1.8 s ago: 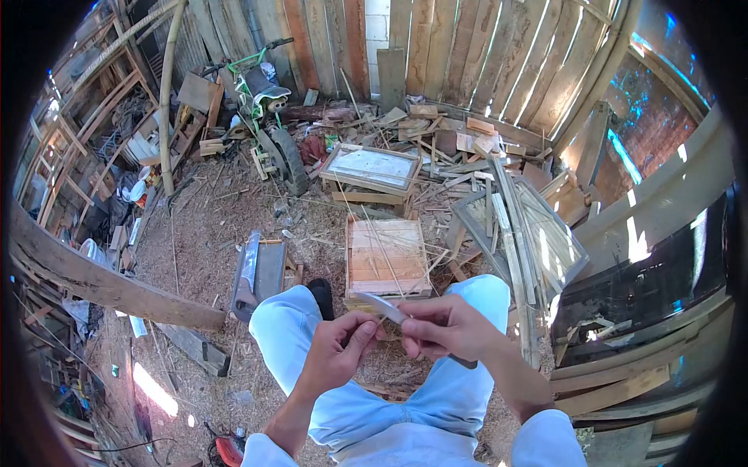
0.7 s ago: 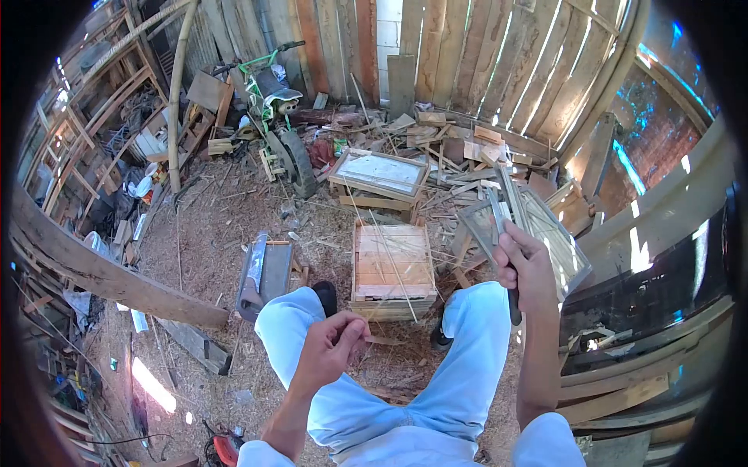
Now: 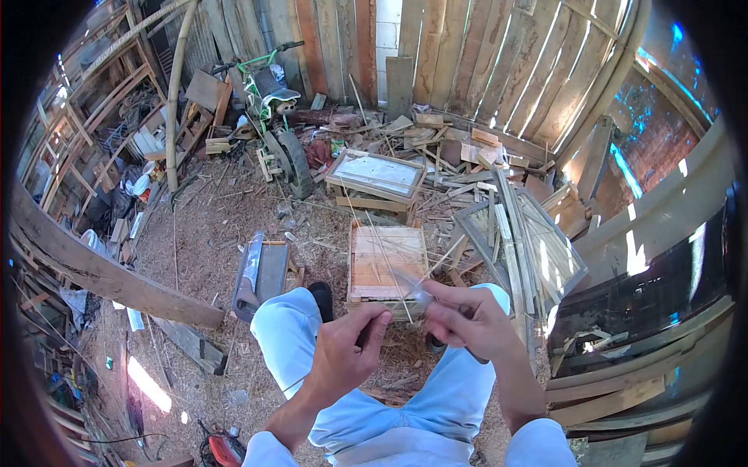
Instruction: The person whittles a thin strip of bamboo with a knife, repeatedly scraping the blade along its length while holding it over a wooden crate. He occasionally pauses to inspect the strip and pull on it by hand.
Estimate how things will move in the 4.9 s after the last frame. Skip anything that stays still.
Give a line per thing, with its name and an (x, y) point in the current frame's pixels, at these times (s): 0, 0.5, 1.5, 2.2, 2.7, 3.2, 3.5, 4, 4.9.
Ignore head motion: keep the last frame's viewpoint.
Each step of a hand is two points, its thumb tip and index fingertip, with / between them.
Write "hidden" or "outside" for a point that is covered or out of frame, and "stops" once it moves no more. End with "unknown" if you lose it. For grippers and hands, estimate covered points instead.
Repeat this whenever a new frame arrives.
knife with dark handle: (435, 308) (430, 318) (420, 313) (425, 322) (464, 284) (429, 323) (436, 314) (449, 302) (466, 285)
left hand: (386, 315)/(384, 309) (392, 320)/(390, 316) (389, 304)/(395, 313) (391, 315)/(397, 323) (390, 323)/(396, 332) (393, 314)/(401, 322) (400, 307)/(408, 317) (395, 318)/(400, 332) (390, 315)/(391, 329)
right hand: (435, 303)/(419, 277) (426, 319)/(408, 294) (421, 313)/(402, 288) (426, 319)/(407, 303) (462, 282)/(446, 259) (428, 320)/(409, 299) (433, 314)/(416, 290) (449, 299)/(431, 289) (463, 283)/(446, 260)

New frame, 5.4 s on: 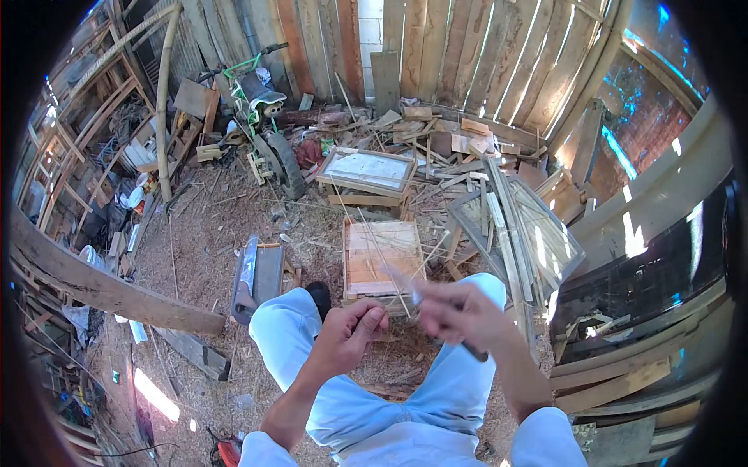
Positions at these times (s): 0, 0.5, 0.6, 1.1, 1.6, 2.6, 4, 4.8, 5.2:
knife with dark handle: (429, 306) (422, 323) (427, 313) (447, 292) (449, 289) (434, 303) (494, 258) (462, 259) (484, 256)
thin bamboo strip: (415, 274) (417, 276) (417, 275) (415, 283) (413, 285) (415, 276) (416, 277) (428, 260) (420, 255)
left hand: (381, 306)/(386, 322) (381, 309)/(386, 325) (382, 310)/(387, 325) (378, 315)/(382, 332) (379, 314)/(379, 333) (382, 314)/(380, 309) (377, 316)/(376, 314) (394, 299)/(390, 296) (382, 296)/(385, 295)
right hand: (426, 304)/(406, 291) (417, 323)/(396, 309) (426, 316)/(403, 304) (447, 289)/(427, 268) (449, 290)/(425, 273) (432, 300)/(411, 281) (488, 242)/(475, 223) (440, 252)/(430, 247) (461, 251)/(443, 234)

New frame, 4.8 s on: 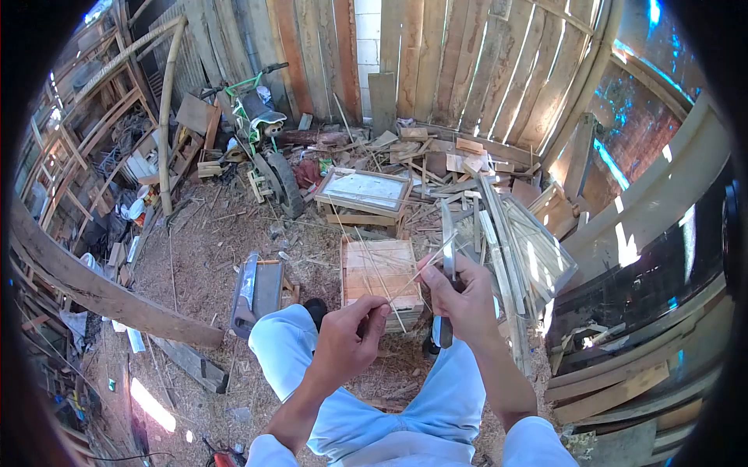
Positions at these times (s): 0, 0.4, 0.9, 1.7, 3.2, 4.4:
knife with dark handle: (449, 271) (469, 268) (418, 325) (428, 312) (458, 281) (472, 268)
thin bamboo strip: (418, 273) (411, 268) (427, 285) stops
left hand: (387, 309)/(384, 306) (376, 306)/(379, 305) (384, 323)/(388, 320) (389, 324)/(394, 326) (383, 326)/(388, 328) (382, 329)/(388, 333)
right hand: (428, 265)/(419, 261) (447, 263)/(431, 249) (417, 323)/(397, 311) (434, 307)/(417, 296) (455, 283)/(434, 277) (471, 263)/(455, 256)

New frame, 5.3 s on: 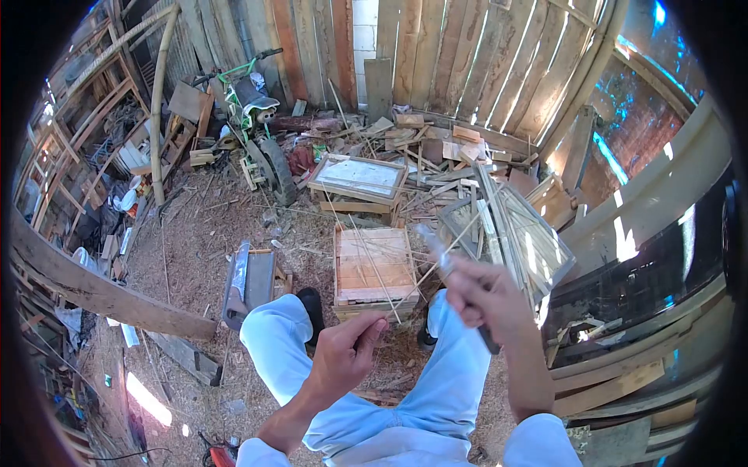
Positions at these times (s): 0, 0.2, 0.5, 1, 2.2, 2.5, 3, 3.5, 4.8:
knife with dark handle: (453, 278) (442, 292) (422, 316) (417, 323) (427, 311) (455, 276) (429, 309) (451, 274) (415, 333)
thin bamboo strip: (428, 273) (429, 270) (428, 268) (429, 268) (426, 271) (428, 271) (426, 268) (421, 270) (427, 289)
left hand: (379, 321)/(382, 315) (382, 318)/(385, 313) (382, 317)/(386, 316) (378, 325)/(383, 330) (379, 323)/(390, 325) (379, 326)/(385, 331) (377, 322)/(380, 316) (370, 326)/(373, 321) (377, 340)/(380, 333)
right hand: (457, 271)/(437, 270) (440, 286)/(424, 273) (418, 316)/(394, 304) (415, 322)/(393, 309) (429, 309)/(406, 289) (449, 278)/(430, 259) (428, 307)/(407, 285) (455, 263)/(437, 252) (414, 332)/(396, 313)

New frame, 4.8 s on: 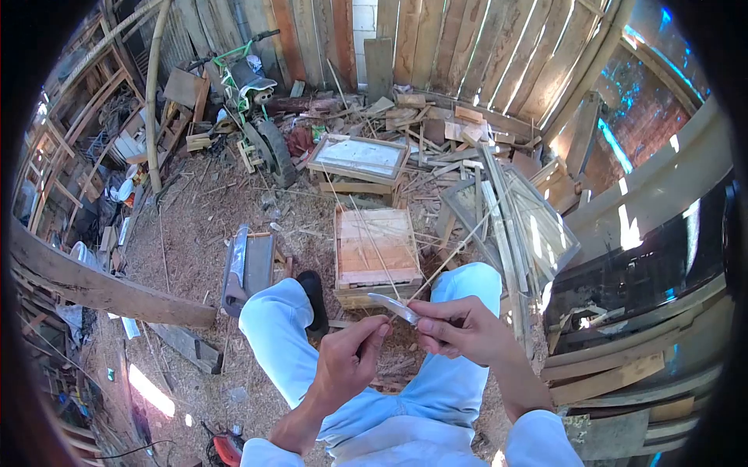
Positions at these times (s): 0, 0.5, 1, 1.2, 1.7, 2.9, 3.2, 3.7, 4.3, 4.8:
knife with dark handle: (423, 322) (420, 306) (443, 291) (442, 290) (461, 268) (432, 307) (455, 274) (429, 314) (436, 301) (449, 287)
thin bamboo strip: (435, 274) (426, 265) (431, 272) (430, 271) (424, 265) (433, 262) (428, 258) (434, 269) stops
right hand: (422, 321)/(403, 300) (420, 304)/(404, 287) (441, 289)/(425, 279) (441, 286)/(429, 269) (462, 265)/(447, 251) (427, 305)/(410, 284) (455, 274)/(442, 252) (426, 311)/(409, 295) (432, 300)/(414, 283) (447, 283)/(432, 268)

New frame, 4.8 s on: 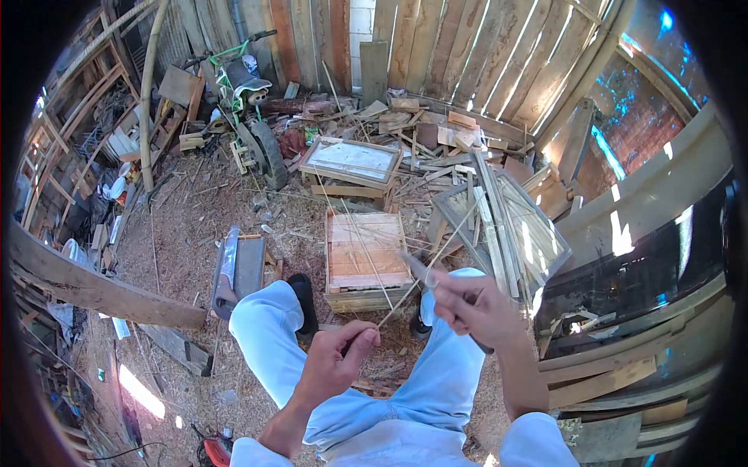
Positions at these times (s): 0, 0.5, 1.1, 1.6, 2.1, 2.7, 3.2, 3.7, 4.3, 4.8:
knife with dark handle: (441, 293) (479, 259) (445, 293) (427, 319) (439, 301) (508, 250) (439, 303) (420, 321) (458, 281) (501, 247)
left hand: (372, 334)/(376, 336) (372, 335)/(376, 337) (377, 333)/(379, 330) (372, 332)/(373, 321) (369, 330)/(370, 322) (350, 329)/(350, 320) (375, 313)/(379, 315) (382, 327)/(382, 318) (365, 328)/(368, 322) (355, 329)/(355, 322)
right hand: (439, 289)/(424, 273) (476, 248)/(462, 236) (445, 292)/(425, 274) (430, 307)/(411, 287) (437, 299)/(419, 281) (509, 237)/(496, 218) (438, 300)/(418, 273) (419, 322)/(396, 303) (456, 276)/(436, 261) (500, 235)/(485, 222)

